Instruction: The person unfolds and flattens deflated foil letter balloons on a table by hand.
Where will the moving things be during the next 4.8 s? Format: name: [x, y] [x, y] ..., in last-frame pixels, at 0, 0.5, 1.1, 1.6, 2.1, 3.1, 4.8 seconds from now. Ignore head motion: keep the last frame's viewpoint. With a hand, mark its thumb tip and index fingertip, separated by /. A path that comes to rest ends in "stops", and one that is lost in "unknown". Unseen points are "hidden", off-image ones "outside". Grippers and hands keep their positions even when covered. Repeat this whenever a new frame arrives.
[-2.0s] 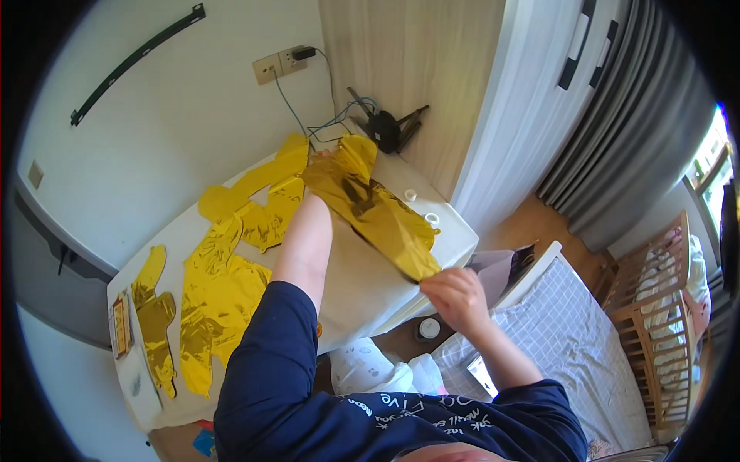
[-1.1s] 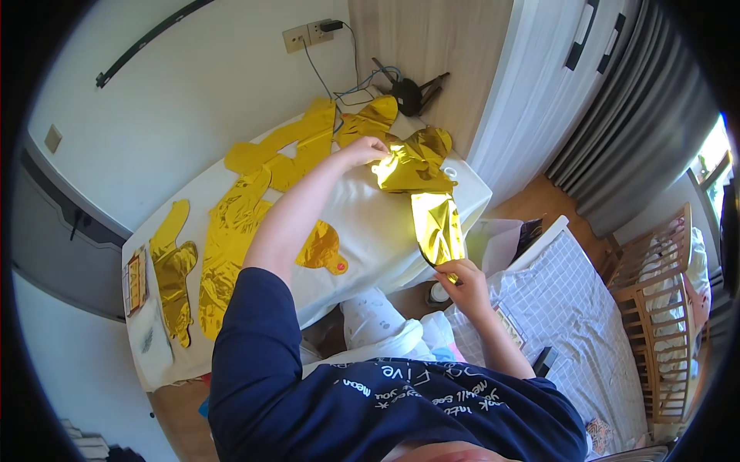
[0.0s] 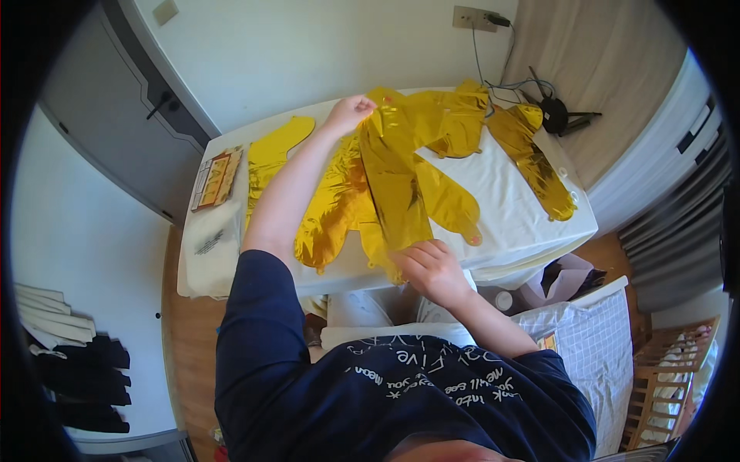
gold foil letter balloon with one long stem: [395, 173] [372, 192] [355, 195] [351, 197] [356, 197] [361, 198] [365, 191]
gold foil letter balloon with three prongs: [345, 191] [345, 191] [315, 214] [312, 217] [313, 215] [316, 220] [323, 212]
left hand: [372, 109]/[374, 106] [335, 146]/[336, 139] [328, 182]/[323, 164] [325, 187]/[320, 165] [327, 185]/[321, 164] [335, 193]/[325, 170] unknown
right hand: [409, 270]/[394, 254] [390, 245]/[386, 232] [365, 215]/[366, 195] [358, 220]/[360, 196] [381, 193]/[379, 178] [396, 196]/[394, 184] [402, 186]/[399, 176]

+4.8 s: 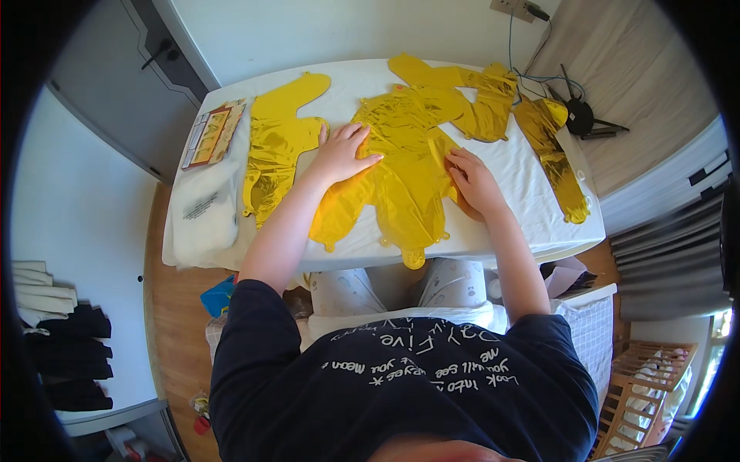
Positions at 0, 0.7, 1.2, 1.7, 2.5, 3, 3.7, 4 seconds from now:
gold foil letter balloon with one long stem: [408, 167] [406, 167] [406, 169] [406, 165] [395, 156] [389, 160] stops
gold foil letter balloon with three prongs: [361, 187] [358, 187] [358, 188] [357, 185] [349, 179] stops
right hand: [454, 169]/[451, 156] [452, 170]/[449, 157] [453, 171]/[448, 157] [455, 166]/[452, 150] [446, 99]/[443, 104] [423, 93]/[429, 102] [417, 97]/[426, 102] [416, 95]/[424, 101]

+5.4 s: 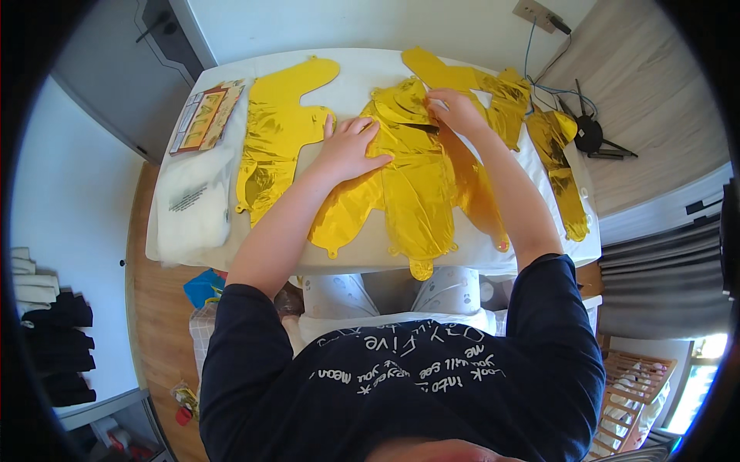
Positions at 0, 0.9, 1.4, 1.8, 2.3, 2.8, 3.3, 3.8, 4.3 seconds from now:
right hand: [432, 105]/[428, 96] [423, 91]/[417, 86] [420, 94]/[415, 84] [415, 95]/[412, 82] [409, 97]/[411, 79] [398, 93]/[404, 76] [396, 96]/[404, 78] [490, 172]/[503, 167] [505, 214]/[512, 211]

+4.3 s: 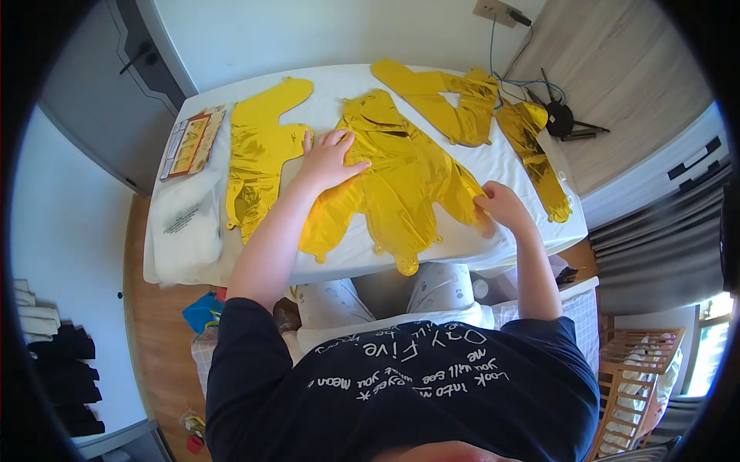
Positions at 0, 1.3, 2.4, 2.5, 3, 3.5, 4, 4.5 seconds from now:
right hand: [475, 199]/[482, 196] [404, 149]/[398, 135] [395, 141]/[394, 122] [398, 140]/[397, 120] [393, 159]/[397, 134] stops

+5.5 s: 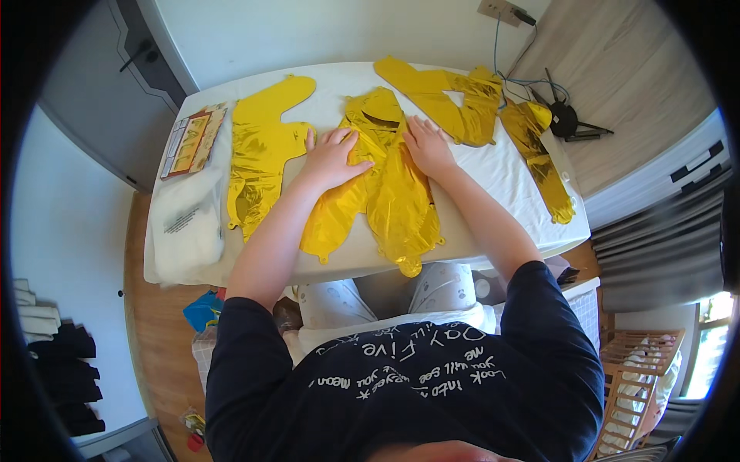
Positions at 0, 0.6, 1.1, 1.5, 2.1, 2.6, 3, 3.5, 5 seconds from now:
gold foil letter balloon with one long stem: [385, 156] [384, 154] [386, 156] [384, 156] [381, 152] [385, 150] [384, 151] [384, 150] [414, 158]
gold foil letter balloon with three prongs: [357, 188] [358, 186] [360, 184] [359, 185] [359, 184] [359, 184] [359, 183] [359, 183] [386, 175]
right hand: [404, 134]/[413, 116] [391, 143]/[407, 118] [392, 140]/[407, 115] [395, 136]/[403, 115] [388, 150]/[386, 133] [401, 125]/[403, 109] [396, 130]/[400, 111] [393, 133]/[399, 115] [417, 136]/[422, 118]

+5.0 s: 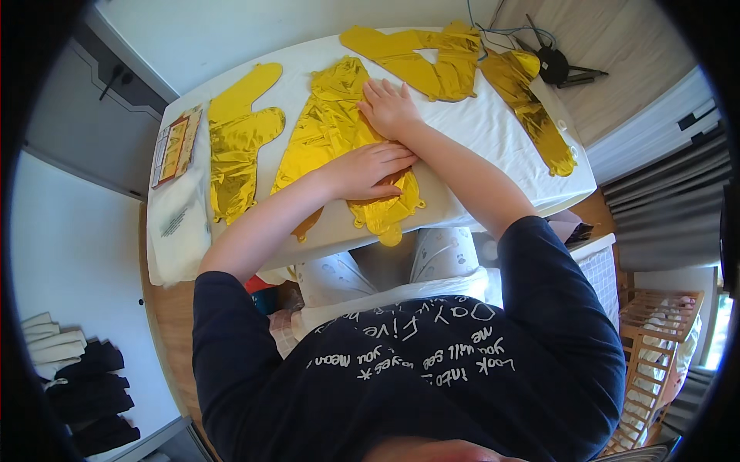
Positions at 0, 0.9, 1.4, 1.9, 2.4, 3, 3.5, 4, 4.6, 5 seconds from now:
gold foil letter balloon with one long stem: [354, 127] [356, 131] [350, 134] [344, 132] [349, 133] [346, 132] [337, 136] [335, 147] [330, 136] [334, 144]
gold foil letter balloon with three prongs: [327, 150] [329, 154] [331, 174] [327, 174] [332, 177] [327, 179] [321, 182] [321, 187] [312, 177] [314, 173]
left hand: [399, 191]/[416, 158] [390, 225]/[411, 181] [344, 154]/[332, 114] [341, 159]/[329, 120] unknown
right hand: [360, 104]/[366, 84] [360, 103]/[367, 82] [352, 105]/[362, 82] [342, 104]/[356, 80] [346, 103]/[358, 80] [349, 96]/[357, 78] [337, 117]/[350, 88] [329, 131]/[344, 100] [328, 132]/[342, 101] [335, 135]/[349, 104]

